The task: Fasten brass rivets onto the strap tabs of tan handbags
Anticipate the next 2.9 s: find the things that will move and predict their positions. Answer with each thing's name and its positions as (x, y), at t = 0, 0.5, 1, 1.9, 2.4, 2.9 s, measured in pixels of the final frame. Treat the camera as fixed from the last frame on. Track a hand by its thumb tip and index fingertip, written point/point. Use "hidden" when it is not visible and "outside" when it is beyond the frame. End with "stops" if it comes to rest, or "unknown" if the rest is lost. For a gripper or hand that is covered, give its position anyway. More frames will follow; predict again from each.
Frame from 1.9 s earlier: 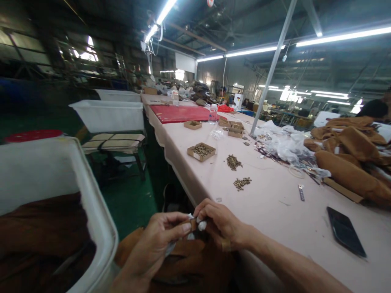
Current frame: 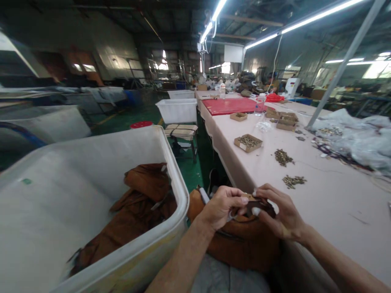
tan handbag: (239, 238) (238, 224) (238, 231) (241, 241) stops
left hand: (249, 201)/(250, 204) (244, 195)/(245, 198) (256, 202)/(256, 204) (263, 211)/(261, 212) (263, 214)/(263, 215) unknown
right hand: (263, 210)/(257, 197) (298, 186)/(298, 188) (298, 189)/(301, 192) (270, 209)/(267, 210) (269, 210)/(272, 213) (271, 211)/(271, 212)

